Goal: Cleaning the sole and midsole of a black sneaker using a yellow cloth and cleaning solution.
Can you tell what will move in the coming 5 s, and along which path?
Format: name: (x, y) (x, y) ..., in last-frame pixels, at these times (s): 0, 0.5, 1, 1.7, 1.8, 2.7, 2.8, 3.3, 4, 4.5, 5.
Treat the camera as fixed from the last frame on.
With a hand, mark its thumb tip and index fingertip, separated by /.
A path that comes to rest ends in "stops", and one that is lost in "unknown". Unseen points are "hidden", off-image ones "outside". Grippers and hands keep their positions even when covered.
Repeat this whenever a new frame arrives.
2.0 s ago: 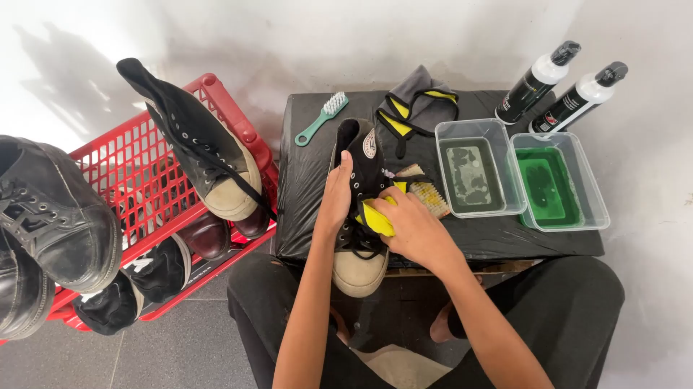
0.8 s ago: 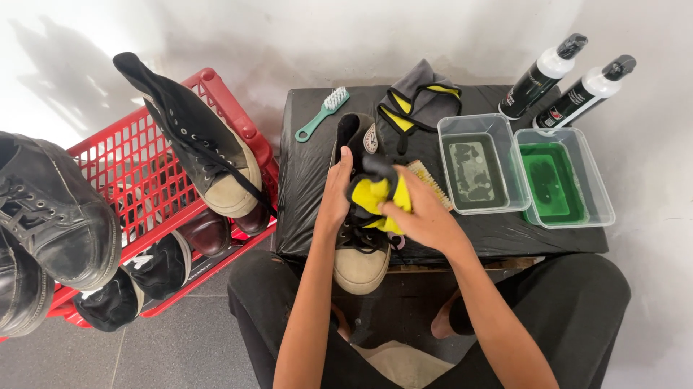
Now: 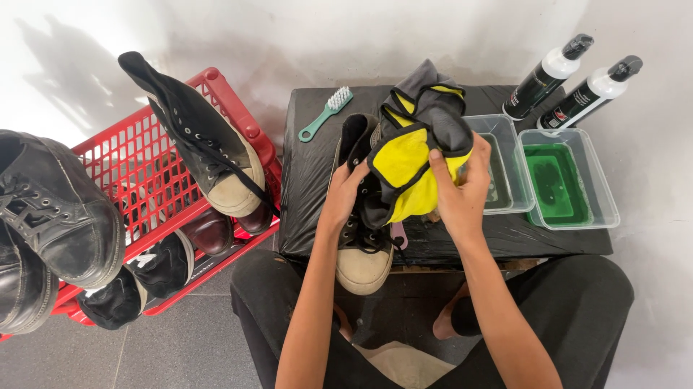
yellow and grey cloth: (415, 168) (410, 180) (400, 188) (388, 176) (389, 176) (380, 179) (380, 182) (390, 192) (388, 198) (395, 194) (382, 188)
left hand: (376, 157)/(383, 146) (399, 199)/(381, 151) (384, 163)/(384, 158) (368, 151)/(373, 143) (365, 154)/(369, 148) (340, 140)/(354, 149) (338, 140)/(347, 152) (366, 155)/(373, 152) (361, 148)/(367, 140) (361, 146)/(366, 138) (371, 153)/(377, 148)
right hand: (435, 152)/(448, 126) (417, 165)/(402, 159) (421, 188)/(406, 140) (396, 202)/(369, 156) (397, 203)/(366, 165) (391, 191)/(353, 157) (392, 198)/(354, 171) (399, 201)/(377, 166) (401, 201)/(374, 168) (402, 188)/(403, 146) (391, 170)/(381, 129)

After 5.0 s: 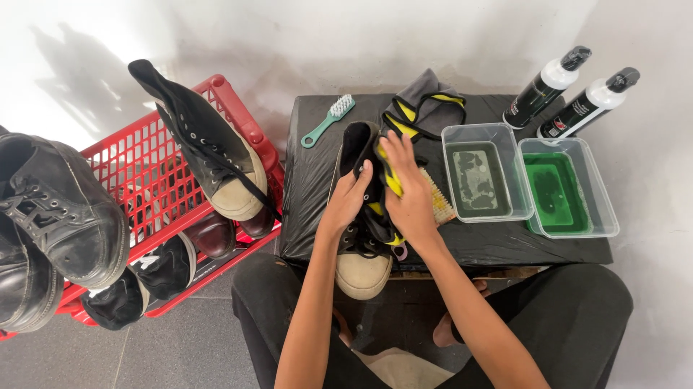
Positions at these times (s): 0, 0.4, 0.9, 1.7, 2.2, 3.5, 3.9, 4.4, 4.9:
yellow and grey cloth: (382, 194) (383, 198) (397, 202) (393, 220) (379, 206) (390, 230) (392, 208) (390, 215) (383, 185)
left hand: (371, 160)/(378, 155) (357, 164)/(363, 161) (359, 162)/(362, 163) (354, 165)/(364, 167) (355, 169)/(368, 168) (355, 167)/(364, 167) (352, 166)/(362, 165) (351, 168)/(360, 167) (355, 165)/(371, 190)
right hand: (391, 177)/(381, 137) (398, 202)/(363, 179) (405, 188)/(395, 166) (402, 214)/(372, 193) (396, 213)/(363, 186) (379, 241)/(375, 222) (389, 195)/(390, 197) (397, 249)/(373, 207) (374, 206)/(371, 166)

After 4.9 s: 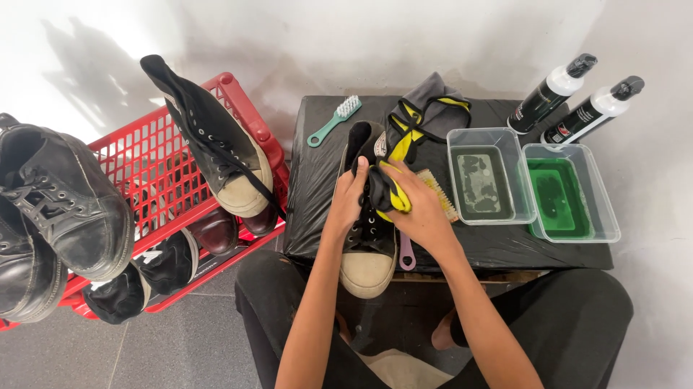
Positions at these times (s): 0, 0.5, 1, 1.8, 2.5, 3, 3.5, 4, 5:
yellow and grey cloth: (390, 184) (395, 197) (384, 187) (380, 167) (386, 215) (387, 192) (391, 212) (384, 175) (391, 201)
left hand: (362, 163)/(377, 189) (372, 164)/(382, 182) (357, 169)/(375, 181) (371, 151)/(374, 144) (356, 149)/(379, 136) (379, 163)/(377, 145) (371, 152)/(373, 155) (376, 148)/(380, 150) (371, 164)/(382, 184)
right hand: (380, 204)/(379, 164) (384, 199)/(389, 171) (379, 213)/(370, 164) (364, 195)/(371, 141) (382, 239)/(373, 194) (372, 203)/(384, 150) (389, 229)/(381, 204) (394, 190)/(381, 150) (390, 218)/(380, 169)

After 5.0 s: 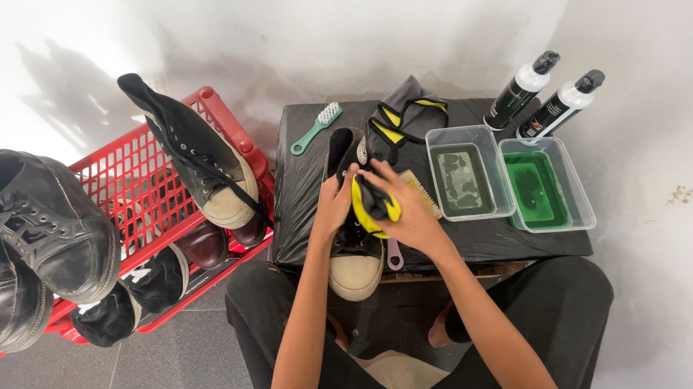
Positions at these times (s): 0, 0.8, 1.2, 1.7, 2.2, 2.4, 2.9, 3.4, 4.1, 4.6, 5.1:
black high-top sneaker with cream toe: (352, 227) (354, 225) (354, 230) (349, 223) (356, 219) (355, 224) (353, 226) (355, 220) (350, 212) (351, 224) (356, 217)
yellow and grey cloth: (374, 203) (372, 206) (362, 195) (373, 199) (387, 173) (365, 182) (365, 194) (382, 194) (366, 224) (366, 205) (389, 190)
left hand: (353, 168)/(366, 187) (350, 167)/(363, 189) (337, 172)/(365, 189) (318, 162)/(351, 152) (366, 165)/(363, 152) (354, 158)/(362, 160) (353, 161)/(358, 153) (353, 167)/(363, 175) (351, 156)/(356, 149) (347, 166)/(354, 166) (349, 167)/(356, 173)
right hand: (374, 219)/(360, 172) (371, 216)/(363, 176) (364, 208)/(359, 161) (364, 203)/(359, 175) (379, 173)/(410, 157) (349, 204)/(364, 160) (364, 218)/(359, 191) (387, 200)/(383, 168) (364, 244)/(360, 221) (379, 222)/(362, 188) (382, 202)/(391, 171)

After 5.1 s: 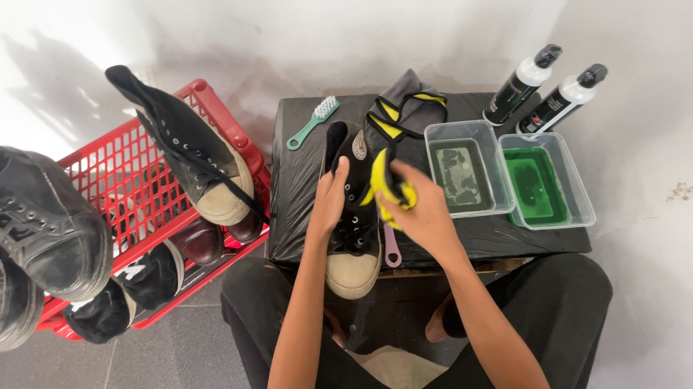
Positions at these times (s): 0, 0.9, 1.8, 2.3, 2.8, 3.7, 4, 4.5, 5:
black high-top sneaker with cream toe: (353, 214) (354, 207) (338, 208) stops
yellow and grey cloth: (388, 187) (347, 255) (395, 177) (371, 223) (368, 171) (351, 165) (354, 176) (355, 234) (361, 192)
left hand: (346, 163)/(353, 169) (347, 164)/(358, 186) (308, 145)/(318, 161) (303, 148)/(327, 156) (313, 151)/(333, 155) (305, 148)/(326, 153) (301, 148)/(322, 154) (303, 149)/(328, 161) (308, 148)/(326, 159)
right hand: (380, 199)/(389, 168) (371, 275)/(344, 245) (385, 172)/(398, 150) (373, 230)/(353, 211) (368, 176)/(366, 149) (364, 182)/(349, 151) (361, 186)/(348, 163) (360, 279)/(343, 211) (354, 212)/(351, 171)

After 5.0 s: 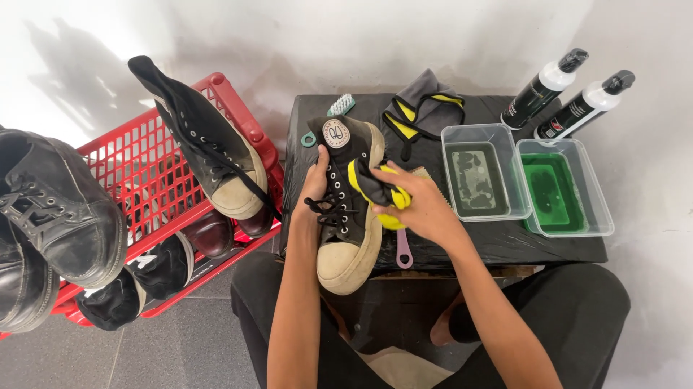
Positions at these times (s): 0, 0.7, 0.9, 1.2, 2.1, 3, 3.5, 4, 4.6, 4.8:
black high-top sneaker with cream toe: (348, 207) (350, 205) (344, 205) (350, 203) (347, 196) (363, 201) (362, 206) stops
yellow and grey cloth: (378, 191) (383, 178) (373, 202) (397, 247) (379, 239) (398, 235) (424, 170) (401, 117) (398, 132) (400, 134)
left hand: (325, 144)/(341, 156) (324, 138)/(348, 151) (320, 139)/(345, 151) (315, 144)/(340, 155) (353, 155)/(319, 138) (347, 163)/(348, 151) (345, 167)/(341, 146) (340, 169)/(343, 158) stops
right hand: (370, 211)/(368, 170) (372, 194)/(376, 164) (372, 222)/(365, 191) (395, 259)/(379, 242) (358, 256)/(354, 206) (382, 248)/(380, 210) (413, 165)/(428, 142) (392, 123)/(421, 87) (400, 116)/(406, 95) (418, 103)/(415, 95)

